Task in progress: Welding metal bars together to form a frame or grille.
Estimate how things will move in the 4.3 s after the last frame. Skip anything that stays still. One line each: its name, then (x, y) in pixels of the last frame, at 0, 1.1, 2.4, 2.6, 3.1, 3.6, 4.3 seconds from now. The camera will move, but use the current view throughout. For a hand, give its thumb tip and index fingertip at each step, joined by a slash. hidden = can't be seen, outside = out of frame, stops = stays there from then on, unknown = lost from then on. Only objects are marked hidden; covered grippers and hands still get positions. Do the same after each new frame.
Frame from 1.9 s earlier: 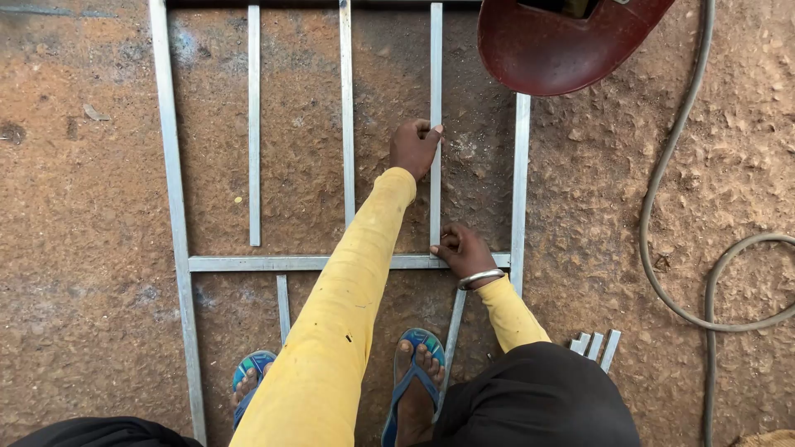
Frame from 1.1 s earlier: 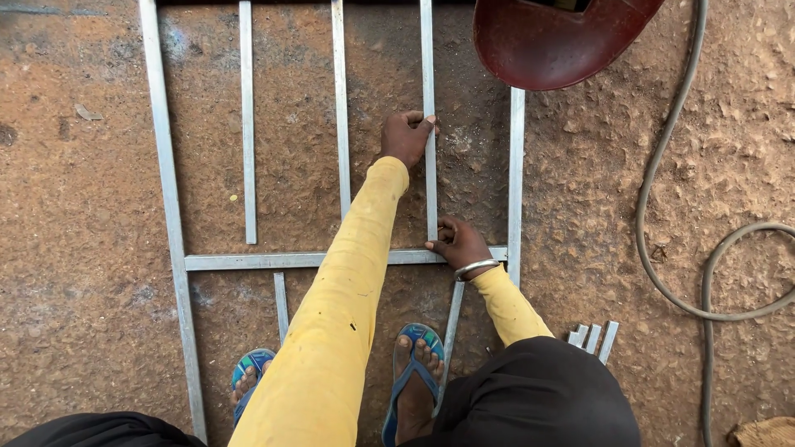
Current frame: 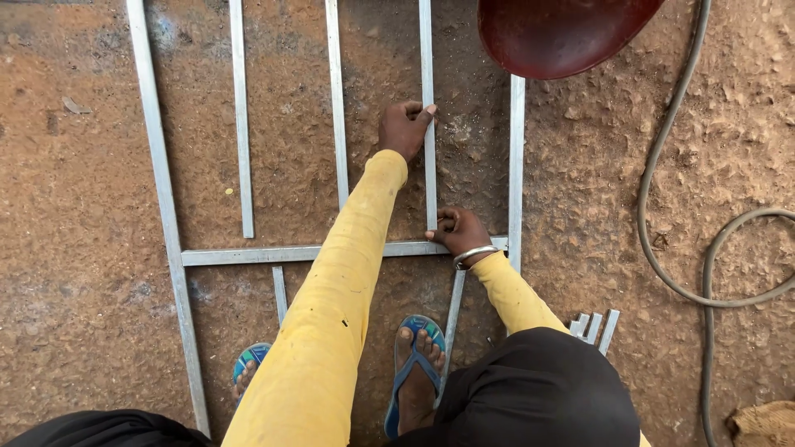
thin square metal bar: (429, 106) (431, 103) (449, 91) (448, 95) (449, 94) (454, 111) (460, 64)
thin square metal bar: (450, 333) (450, 333) (486, 256) (484, 253) (476, 272) (478, 305) (478, 305)
left hand: (432, 109)/(432, 114) (443, 118)/(444, 123) (455, 157)/(453, 162) (453, 160)/(451, 165) (457, 162)/(453, 169) (460, 177)/(448, 176) (442, 151)/(427, 144)
right hand: (428, 235)/(434, 216) (429, 227)/(438, 210) (463, 296)/(477, 296) (462, 292)/(474, 291) (471, 284)/(476, 282) (453, 216)/(468, 203) (454, 194)/(468, 192)

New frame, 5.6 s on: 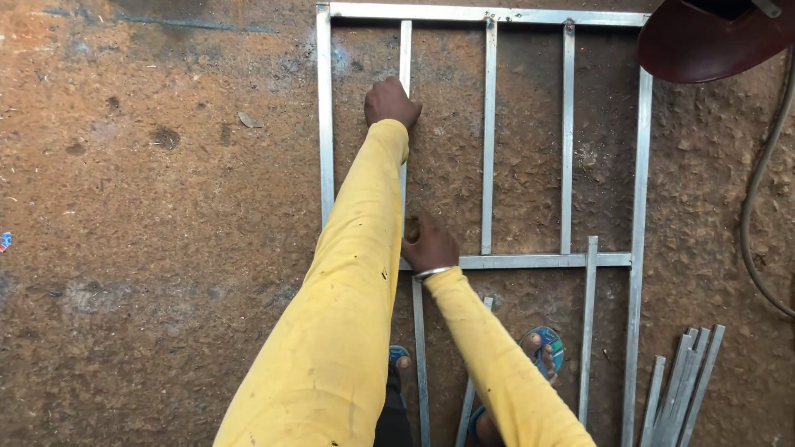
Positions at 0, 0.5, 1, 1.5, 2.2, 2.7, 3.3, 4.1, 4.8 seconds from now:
thin square metal bar: (404, 139) (417, 136) (418, 129) (416, 125) (419, 121) (417, 122) (416, 127) (418, 125) (413, 119)
left hand: (412, 102)/(397, 94) (422, 108)/(405, 105) (421, 97)/(423, 104) (421, 96)/(414, 95) (424, 85)/(417, 80) (422, 87)/(417, 86) (422, 92)/(417, 89) (422, 146)/(411, 152) (420, 170)/(411, 172)
right hand: (393, 236)/(412, 223) (417, 241)/(426, 227) (409, 246)/(423, 222) (413, 243)/(420, 222) (414, 240)/(424, 215) (413, 240)/(421, 217) (413, 244)/(421, 220) (415, 238)/(421, 215) (414, 225)/(418, 207)

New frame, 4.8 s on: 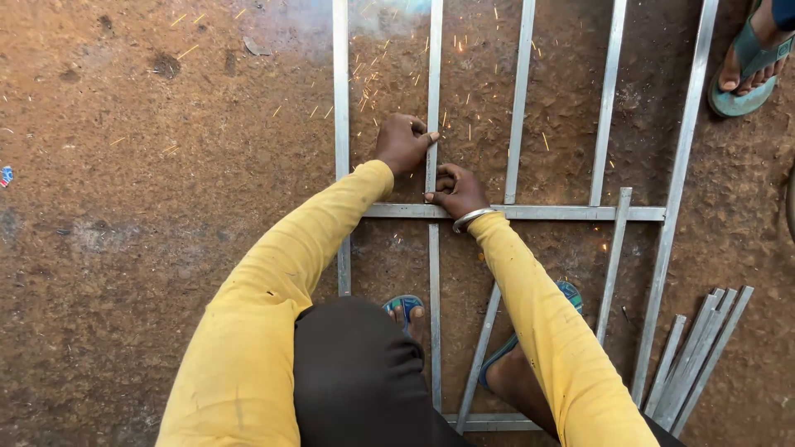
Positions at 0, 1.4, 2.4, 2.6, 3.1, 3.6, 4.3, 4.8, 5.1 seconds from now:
thin square metal bar: (434, 78) (435, 84) (432, 102) stops
left hand: (437, 137)/(426, 135) (437, 141)/(423, 139) (425, 116)/(417, 112) (428, 120)/(422, 114) (416, 122)/(417, 115) stops
right hand: (427, 199)/(433, 176) (429, 201)/(434, 178) (426, 210)/(432, 187) (427, 210)/(432, 188) (426, 204)/(430, 194) (428, 202)/(430, 194) (548, 192)/(551, 183) (566, 185)/(568, 172) (561, 193)/(567, 177)

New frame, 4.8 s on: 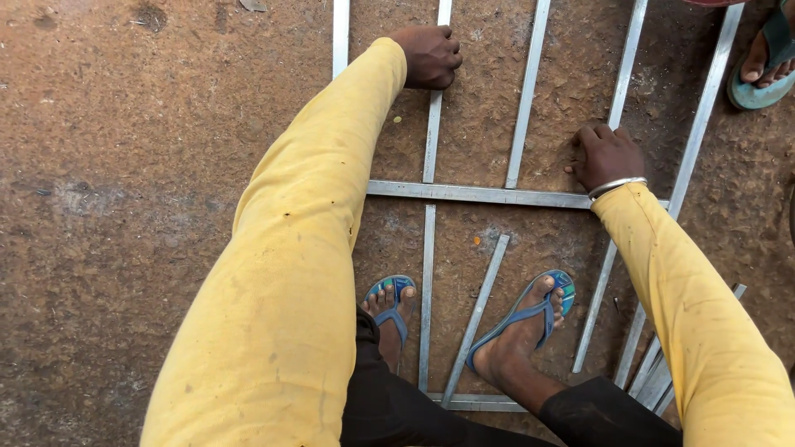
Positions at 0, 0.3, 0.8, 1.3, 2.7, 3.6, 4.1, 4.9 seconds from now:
thin square metal bar: (440, 60) (438, 58) (439, 55) (441, 53) (437, 34) outside outside outside
left hand: (422, 73)/(423, 69) (419, 77)/(420, 67) (423, 72)/(421, 63) (416, 71)/(420, 62) (431, 61)/(424, 54) (435, 40)/(429, 28) (435, 26)/(429, 14) (434, 20)/(428, 7)
right hand: (578, 157)/(581, 142) (571, 165)/(580, 148) (585, 183)/(591, 150) (588, 164)/(589, 136) (598, 150)/(596, 126) (616, 134)/(643, 79) (615, 122)/(638, 72) (615, 116)/(640, 66)

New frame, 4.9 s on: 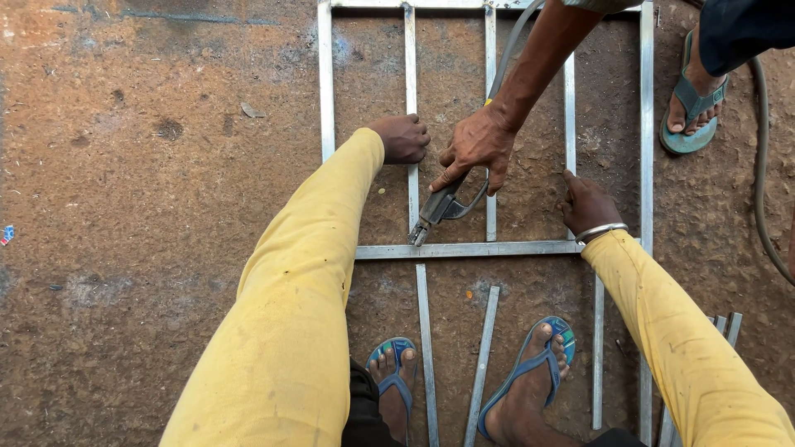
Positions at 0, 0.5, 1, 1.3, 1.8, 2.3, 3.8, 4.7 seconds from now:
thin square metal bar: (412, 124) (415, 110) (418, 107) (418, 113) (415, 114) (413, 111) (384, 124) (384, 124)
left hand: (408, 155)/(403, 147) (409, 145)/(406, 138) (414, 147)/(409, 138) (411, 148)/(409, 141) (413, 148)/(409, 143) (408, 144)/(408, 140) (458, 167)/(447, 161) (457, 163)/(449, 158)
right hand: (561, 207)/(566, 171) (562, 200)/(570, 163) (565, 199)/(572, 161) (565, 200)/(570, 164) (562, 198)/(565, 163) (565, 198)/(566, 163) (453, 140)/(455, 136) (535, 199)/(467, 199)

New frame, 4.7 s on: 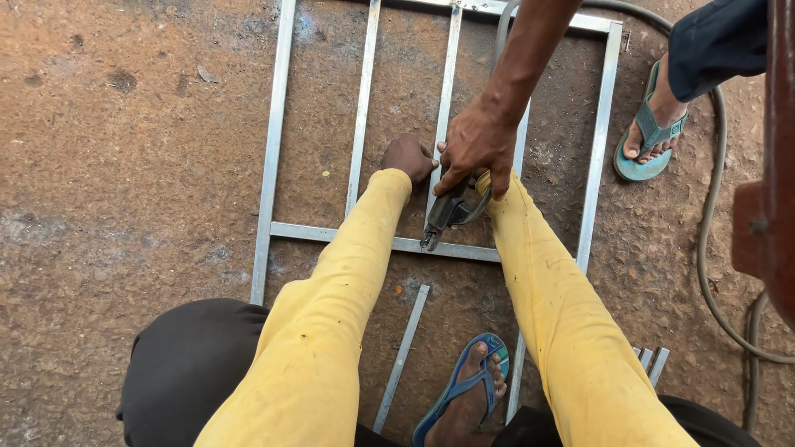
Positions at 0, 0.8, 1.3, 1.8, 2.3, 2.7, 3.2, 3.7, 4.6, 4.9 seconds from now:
left hand: (437, 163)/(430, 158) (433, 164)/(430, 160) (434, 164)/(433, 160) (435, 156)/(438, 152) (432, 160)/(435, 159) (433, 167)/(428, 163) (442, 168)/(427, 163) (430, 167)/(431, 163) (435, 171)/(427, 165) (433, 180)/(425, 175)
right hand: (500, 199)/(438, 194) (494, 208)/(434, 199) (498, 202)/(434, 194) (500, 195)/(438, 190) (500, 202)/(433, 195) (499, 205)/(435, 201) (493, 196)/(429, 194) (495, 203)/(434, 196) (434, 149)/(443, 145) (466, 165)/(472, 160)

